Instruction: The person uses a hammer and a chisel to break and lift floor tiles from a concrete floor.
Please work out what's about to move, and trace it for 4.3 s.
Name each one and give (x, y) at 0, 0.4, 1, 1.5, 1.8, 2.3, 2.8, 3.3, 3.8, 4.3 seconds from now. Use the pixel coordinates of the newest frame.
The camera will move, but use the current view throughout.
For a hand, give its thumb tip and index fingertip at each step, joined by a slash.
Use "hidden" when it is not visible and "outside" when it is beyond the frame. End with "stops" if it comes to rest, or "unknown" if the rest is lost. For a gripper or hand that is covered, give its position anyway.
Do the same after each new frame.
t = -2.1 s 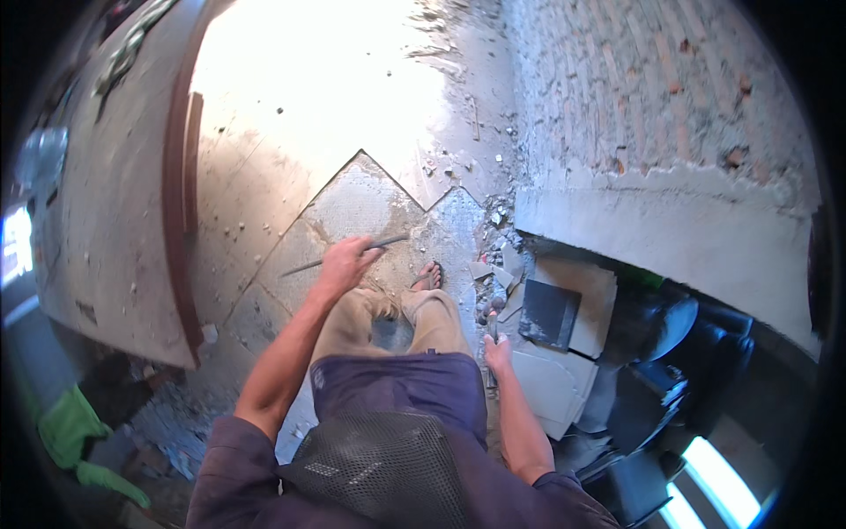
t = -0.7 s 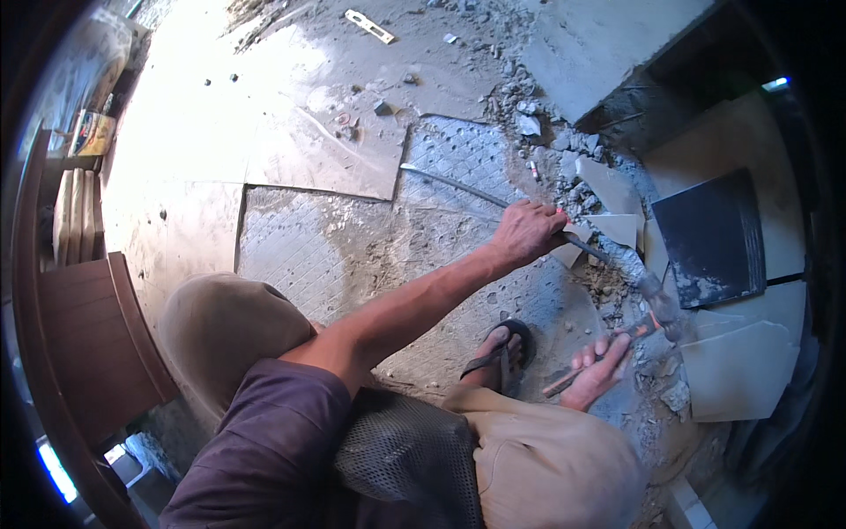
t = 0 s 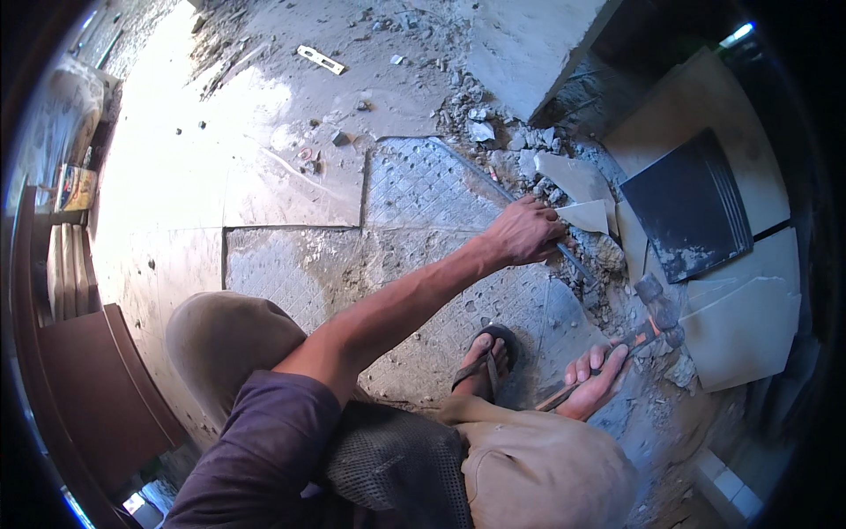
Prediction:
ball-peen hammer: (624, 346) (598, 348) (617, 375) (600, 365) (599, 368) (603, 370) (605, 372) (588, 364) (550, 352) (548, 350)
left hand: (569, 247)/(549, 236) (563, 250)/(547, 240) (562, 246)/(550, 235) (555, 249)/(547, 239) (551, 252)/(543, 241) (549, 252)/(543, 240) (549, 252)/(540, 242) (544, 253)/(536, 244) (537, 251)/(533, 242) (533, 249)/(530, 242)
right hand: (628, 346)/(616, 340) (605, 348)/(588, 351) (615, 356)/(589, 368) (595, 343)/(579, 364) (597, 349)/(583, 372) (596, 350)/(582, 372) (600, 349)/(586, 370) (586, 343)/(576, 364) (556, 335)/(554, 356) (552, 335)/(551, 354)

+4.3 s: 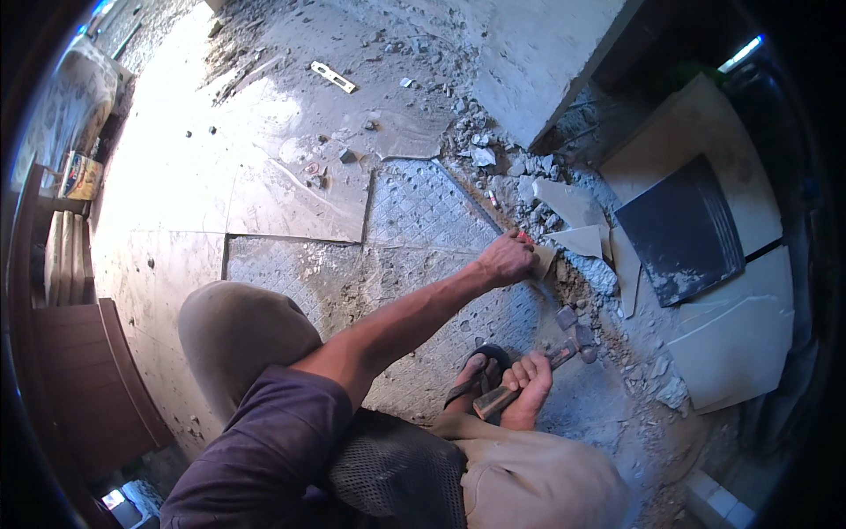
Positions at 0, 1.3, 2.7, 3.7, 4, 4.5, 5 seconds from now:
long steel rebar chisel: (502, 233) (497, 232) (493, 231) (102, 153) (102, 236) (103, 251) (130, 202)
ball-peen hammer: (542, 368) (539, 363) (576, 369) (530, 354) stops
pointed beige tile piece: (407, 138) (407, 138) (407, 138) (407, 138) (416, 135) (425, 128) (599, 247)
right hand: (546, 354)/(545, 372) (536, 351)/(538, 365) (567, 358)/(567, 363) (537, 305)/(553, 290) (428, 150)/(438, 154) (452, 116)/(457, 119) (636, 256)/(637, 256)

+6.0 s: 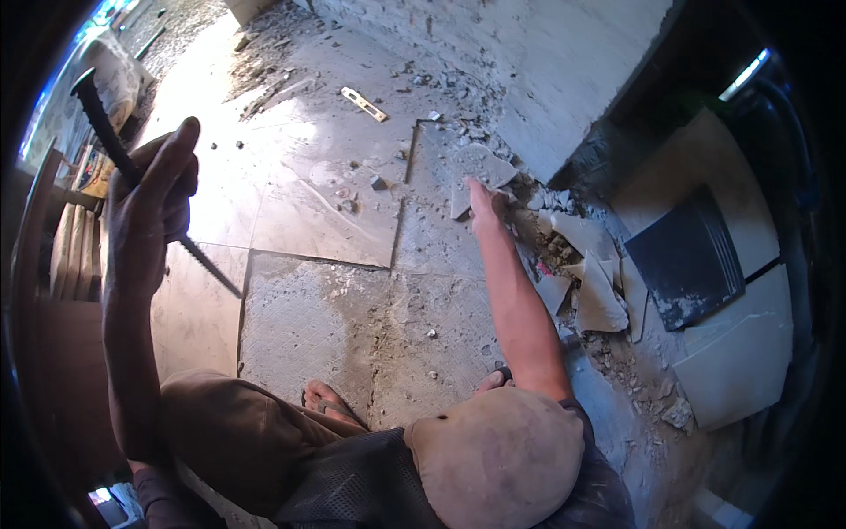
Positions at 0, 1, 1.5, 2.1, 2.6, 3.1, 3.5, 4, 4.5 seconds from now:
long steel rebar chisel: (156, 201) (166, 218) (459, 190) (510, 259) (475, 255) (477, 263) (481, 257) (484, 255) (483, 247)
ball-peen hammer: (504, 372) (504, 372) (504, 372) (531, 381) (543, 381) (578, 371) (560, 350) (618, 336) (635, 339)
broken beige tile piece: (481, 175) (487, 184) (626, 314) (611, 309) stops
left hand: (174, 135)/(165, 192) (191, 149)/(204, 212) (500, 194)/(449, 220) (565, 273)/(532, 274) (540, 272)/(515, 273) (537, 276)/(513, 281) (538, 267)/(513, 275) (536, 264)/(516, 271) (538, 255)/(516, 263)
right hand: (455, 182)/(472, 191) (518, 192)/(516, 200) (631, 317)/(626, 322) (530, 391)/(553, 380) (553, 388)/(551, 391) (625, 370)/(607, 373) (598, 359)/(576, 369) (604, 353)/(586, 368) (597, 348)/(585, 371)

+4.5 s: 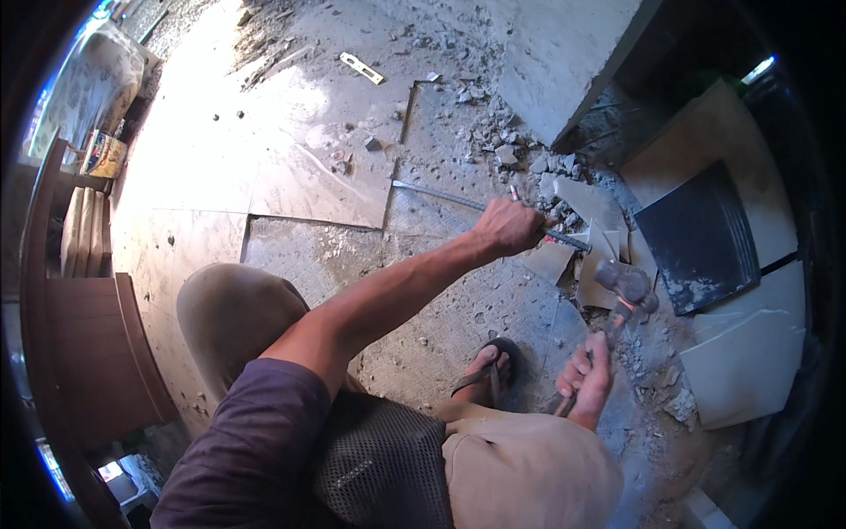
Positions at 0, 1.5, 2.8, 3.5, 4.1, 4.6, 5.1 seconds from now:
ball-peen hammer: (608, 333) (607, 343) (620, 346) (611, 392) (630, 373) (624, 367) (608, 361)
left hand: (554, 224)/(530, 231) (551, 223)/(529, 228) (543, 227)/(527, 230) (539, 235)/(531, 235) stops
right hand: (610, 334)/(594, 358) (625, 325)/(614, 342) (599, 337)/(597, 338) (625, 342)/(616, 360) (619, 338)/(615, 350) (623, 341)/(619, 349) (621, 337)/(618, 341)

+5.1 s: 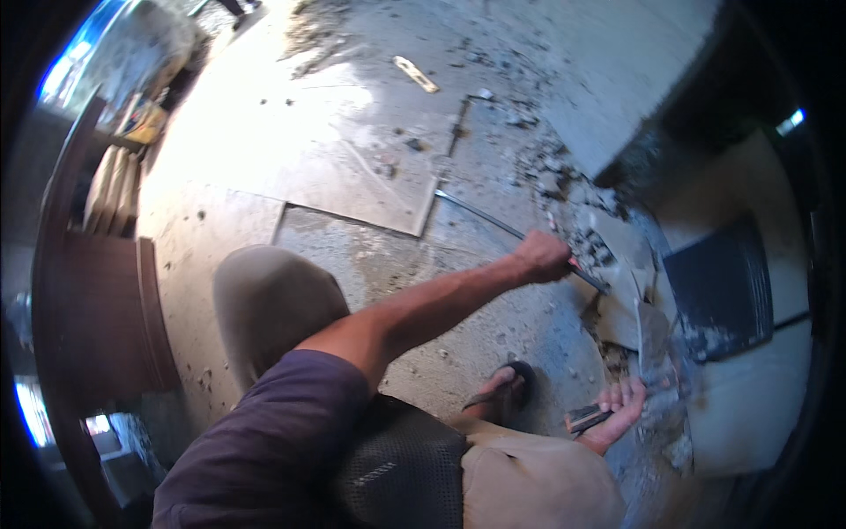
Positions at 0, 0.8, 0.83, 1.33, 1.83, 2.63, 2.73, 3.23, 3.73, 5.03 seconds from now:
long steel rebar chisel: (526, 239) (520, 240) (522, 241) (519, 243) (517, 242) (511, 237) (526, 248) (508, 249) (517, 249) (510, 251)
ball-peen hammer: (637, 394) (605, 367) (608, 369) (598, 376) (602, 372) (586, 353) (595, 379) (578, 370) (588, 381) (581, 367)
left hand: (565, 269)/(553, 264) (564, 274)/(552, 267) (564, 275)/(552, 267) (558, 275)/(548, 267) (557, 275)/(548, 267) (551, 276)/(543, 266) (553, 283)/(542, 273) (542, 278)/(529, 269) (553, 283)/(542, 276) (542, 287)/(536, 279)
right hand: (632, 375)/(629, 378) (592, 361)/(594, 366) (597, 366)/(598, 371) (593, 369)/(593, 381) (595, 368)/(594, 380) (582, 351)/(583, 363) (591, 367)/(590, 382) (572, 360)/(570, 377) (578, 373)/(579, 382) (573, 364)/(574, 382)

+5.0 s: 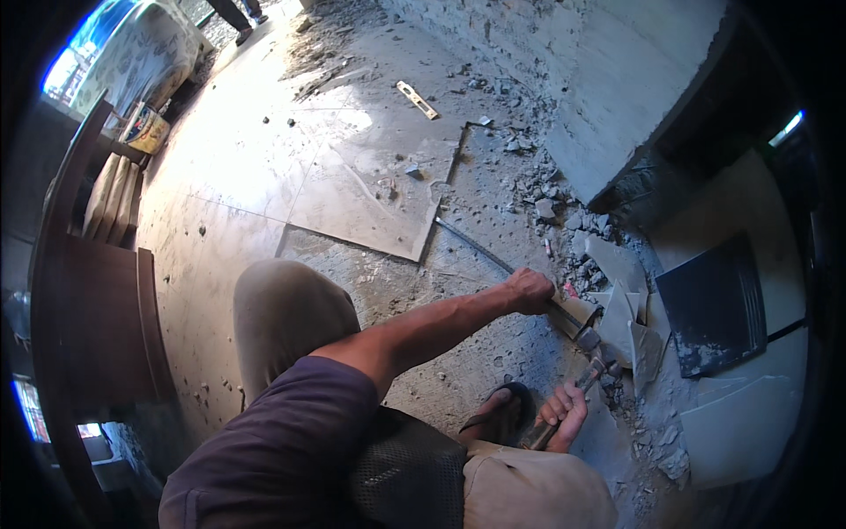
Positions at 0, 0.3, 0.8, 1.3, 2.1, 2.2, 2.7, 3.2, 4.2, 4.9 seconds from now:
ball-peen hammer: (580, 386) (572, 388) (573, 386) (581, 386) (609, 419) (603, 417) (584, 421) (584, 412) (580, 425) (560, 394)
left hand: (544, 309)/(538, 301) (545, 309)/(537, 299) (546, 311)/(537, 299) (553, 310)/(537, 301) (560, 306)/(531, 305) (559, 305)/(530, 303) (555, 310)/(533, 307) (551, 307)/(523, 305) stops
right hand: (573, 383)/(573, 401) (571, 379)/(571, 396) (569, 380)/(570, 391) (576, 383)/(578, 394) (599, 408)/(599, 416) (596, 409)/(595, 417) (592, 408)/(587, 417) (575, 394)/(574, 405) (570, 421)/(570, 434) (554, 393)/(554, 408)

